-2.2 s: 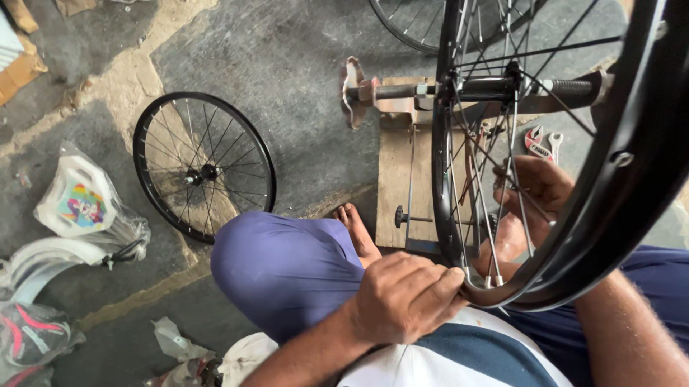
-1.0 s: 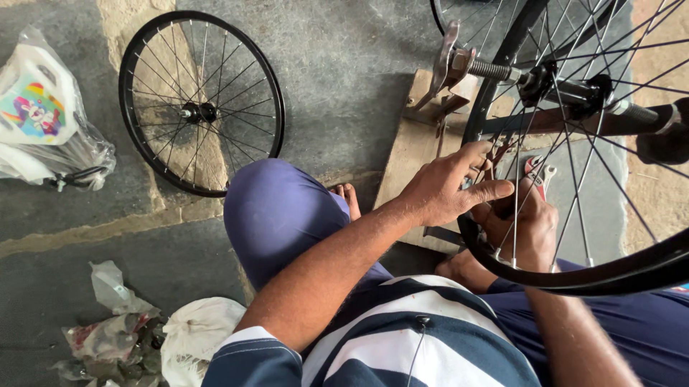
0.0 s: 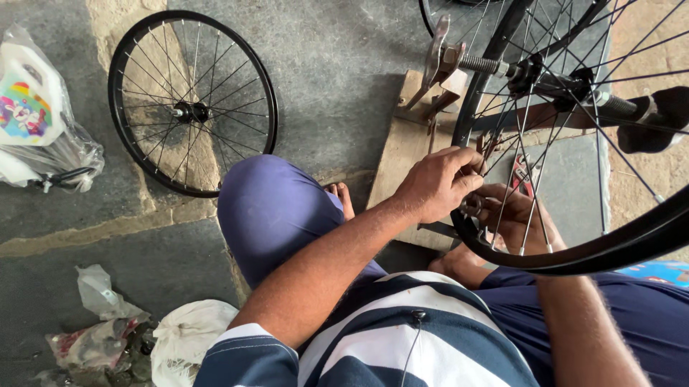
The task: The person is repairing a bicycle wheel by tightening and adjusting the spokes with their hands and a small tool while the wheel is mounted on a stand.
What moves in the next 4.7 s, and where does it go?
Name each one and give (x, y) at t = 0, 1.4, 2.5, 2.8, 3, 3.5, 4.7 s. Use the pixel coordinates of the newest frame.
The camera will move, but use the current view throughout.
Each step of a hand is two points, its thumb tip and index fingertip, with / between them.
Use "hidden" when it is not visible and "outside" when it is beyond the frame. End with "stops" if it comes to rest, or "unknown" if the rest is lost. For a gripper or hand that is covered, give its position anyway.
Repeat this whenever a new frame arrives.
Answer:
black spoked bicycle wheel: (558, 86) (556, 81) (555, 91) (545, 100) (563, 97) (574, 108) (549, 106)
small round metal spoke wrench: (470, 206) (473, 203) (463, 199) (459, 204) (452, 206) (489, 191) (493, 188)
left hand: (479, 178)/(477, 169) (482, 178)/(477, 176) (483, 220)/(460, 206) (469, 199)/(447, 195) (473, 181)/(459, 182) (464, 277)/(469, 254) (402, 205)/(394, 196)
right hand: (488, 210)/(476, 190) (487, 208)/(493, 204) (479, 260)/(485, 244) (468, 226)/(474, 209) (456, 212)/(464, 198) (488, 195)/(495, 183) (494, 196)/(500, 179)

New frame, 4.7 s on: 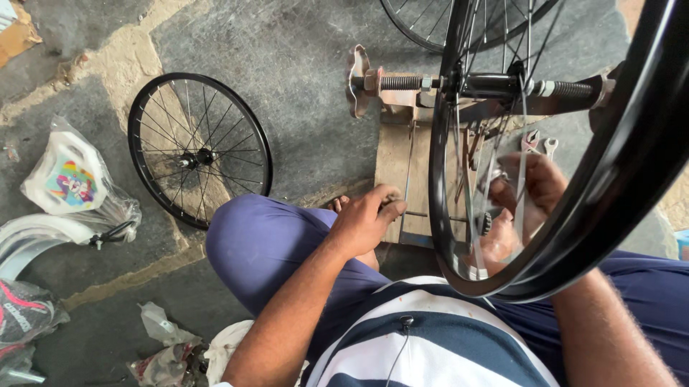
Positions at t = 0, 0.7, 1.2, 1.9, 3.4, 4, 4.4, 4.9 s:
left hand: (404, 206)/(398, 197) (394, 43)/(377, 53) (398, 35)/(373, 47) (416, 53)/(393, 57) (478, 248)/(501, 222) (405, 25)/(383, 35) (399, 28)/(379, 40) (398, 25)/(376, 44)
right hand: (498, 183)/(503, 164) (594, 58)/(602, 49) (579, 46)/(603, 35) (547, 72)/(594, 58) (574, 62)/(597, 66) (588, 65)/(598, 70) (590, 64)/(599, 65) (585, 62)/(603, 48)

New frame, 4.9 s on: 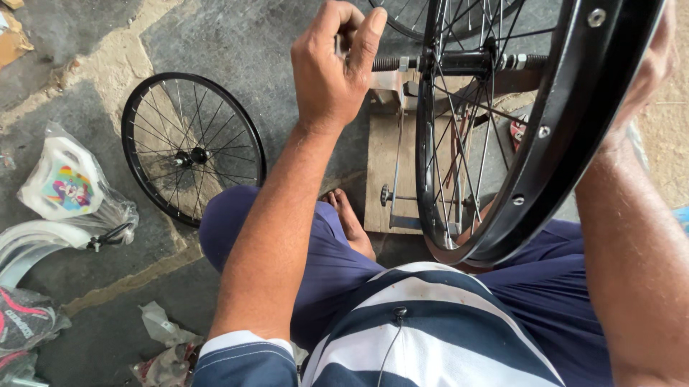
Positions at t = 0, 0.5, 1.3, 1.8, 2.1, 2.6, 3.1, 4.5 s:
black spoked bicycle wheel: (493, 69) (493, 69) (501, 72) (506, 77) (506, 75) (509, 72) (514, 74) (499, 59)
small round metal spoke wrench: hidden hidden hidden hidden (480, 206) hidden hidden (529, 169)
left hand: (379, 17)/(360, 37) (391, 18)/(365, 28) (456, 237)/(490, 196) (438, 282)/(425, 237) (454, 266)/(432, 241) (452, 267)/(430, 243) (453, 266)/(431, 240) (438, 211)/(429, 174)
right hand: (575, 45)/(592, 30) (555, 24)/(576, 28) (618, 116)/(627, 112) (553, 192)/(551, 192) (488, 204)/(492, 193) (491, 204)/(494, 206) (494, 198)/(487, 208) (524, 175)/(533, 156)

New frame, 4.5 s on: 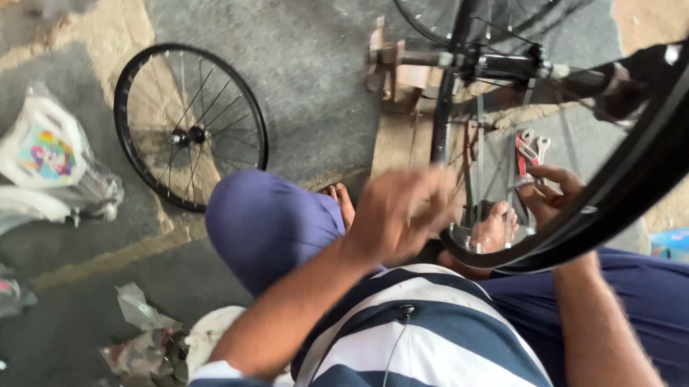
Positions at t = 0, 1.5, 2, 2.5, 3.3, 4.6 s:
black spoked bicycle wheel: (522, 73) (559, 55) (560, 50) (554, 49) (559, 51) (542, 57)
small round metal spoke wrench: (524, 184) (485, 199) (477, 198) (473, 202) (477, 209) (449, 174)
left hand: (458, 209)/(451, 172) (487, 174)/(479, 141) (488, 175)/(479, 143) (488, 171)/(483, 147) (479, 199)/(486, 175) (454, 183)/(460, 159)
right hand: (519, 189)/(529, 172) (499, 200)/(489, 178) (480, 204)/(477, 181) (479, 211)/(490, 196) (486, 211)/(481, 187) (503, 254)/(512, 241)

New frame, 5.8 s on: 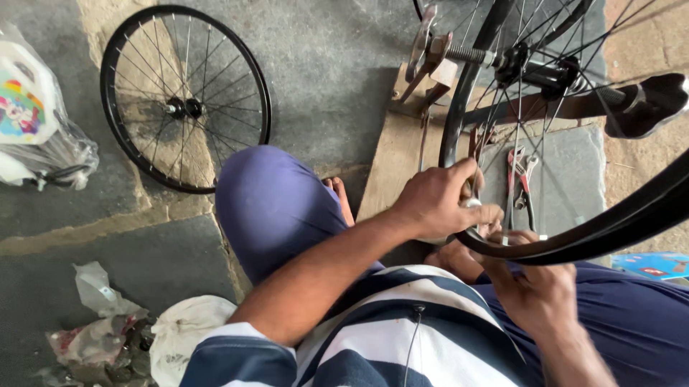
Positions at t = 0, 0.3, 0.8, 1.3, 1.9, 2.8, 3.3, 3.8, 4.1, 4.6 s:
black spoked bicycle wheel: (544, 73) (541, 78) (554, 82) (548, 90) (562, 93) (553, 78) (548, 73) (545, 70) (549, 65) (554, 72)
small round metal spoke wrench: (472, 202) (478, 213) (455, 201) (487, 177) (494, 180) (467, 193) (468, 205) (478, 193) (495, 212) (456, 184)
left hand: (495, 214)/(483, 186) (494, 235)/(491, 208) (482, 187)/(468, 176) (445, 248)/(451, 225) (472, 271)/(469, 242) (482, 166)/(476, 162) (486, 181)/(488, 175) (485, 191)/(470, 172) (493, 217)/(522, 205) (472, 194)/(466, 173)
right hand: (479, 250)/(485, 240) (503, 257)/(504, 238) (450, 191)/(449, 176) (497, 176)/(501, 165) (492, 180)/(499, 169) (475, 199)/(472, 177) (489, 223)/(485, 197) (471, 233)/(476, 213) (509, 252)/(517, 238) (502, 251)/(508, 240)

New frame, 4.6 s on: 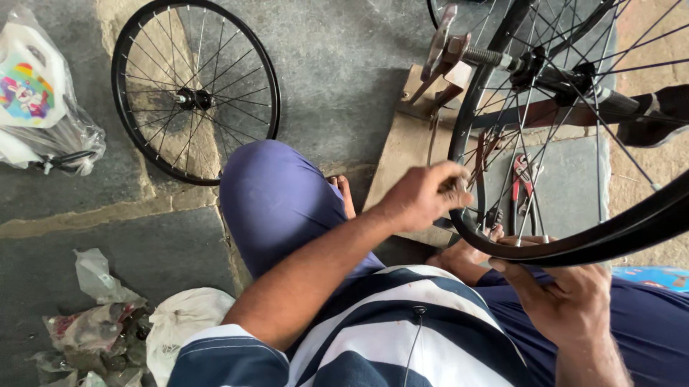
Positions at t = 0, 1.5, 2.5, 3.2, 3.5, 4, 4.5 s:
black spoked bicycle wheel: (558, 80) (556, 80) (555, 76) (553, 76) (541, 87) (551, 117) (541, 100)
small round metal spoke wrench: (456, 188) (491, 214) (477, 200) (473, 197) hidden hidden hidden
left hand: (472, 199)/(467, 178) (499, 226)/(505, 211) (480, 184)/(483, 171) (472, 217)/(489, 191) (462, 210)/(455, 184) (496, 197)/(475, 193) (449, 261)/(452, 238)
right hand: (500, 257)/(506, 246) (531, 278)/(526, 256) (481, 201)/(482, 186) (491, 213)/(489, 195) (478, 212)/(467, 194) (434, 222)/(445, 221) (521, 219)/(529, 210)

